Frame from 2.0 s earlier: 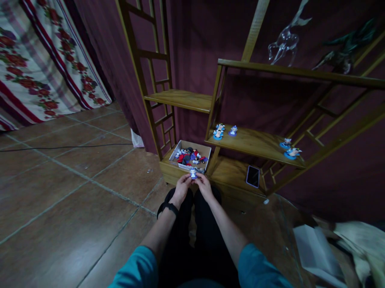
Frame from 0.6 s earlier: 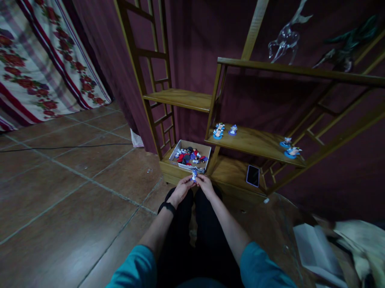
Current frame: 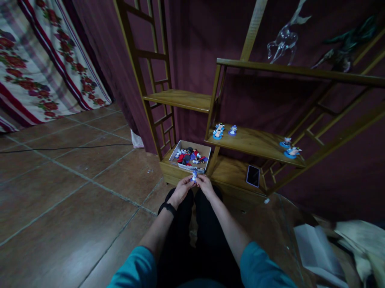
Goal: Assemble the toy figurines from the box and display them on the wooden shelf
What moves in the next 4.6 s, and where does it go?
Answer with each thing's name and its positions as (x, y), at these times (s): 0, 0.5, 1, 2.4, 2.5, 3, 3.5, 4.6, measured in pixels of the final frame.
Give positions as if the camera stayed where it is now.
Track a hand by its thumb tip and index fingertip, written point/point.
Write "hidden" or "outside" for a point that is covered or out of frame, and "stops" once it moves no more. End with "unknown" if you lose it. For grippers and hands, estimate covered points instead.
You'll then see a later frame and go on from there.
purple and white toy figurine: (194, 175) (193, 175) (194, 175) (199, 173) (199, 172) (202, 173) (204, 173) (200, 174)
right hand: (195, 178)/(194, 178) (197, 179)/(195, 177) (197, 178)/(195, 177) (197, 178)/(196, 175) (197, 178)/(197, 174) (199, 177)/(199, 172) (200, 177)/(201, 172) (199, 179)/(201, 176)

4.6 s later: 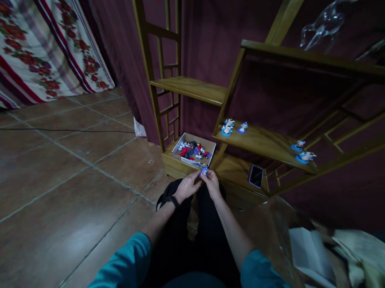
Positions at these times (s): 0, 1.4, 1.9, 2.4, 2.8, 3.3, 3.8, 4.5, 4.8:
left hand: (201, 182)/(203, 171) (202, 175)/(201, 172) (202, 175)/(201, 172) (202, 176)/(201, 172) (203, 178)/(200, 172) (204, 178)/(199, 172) (205, 179)/(200, 173) stops

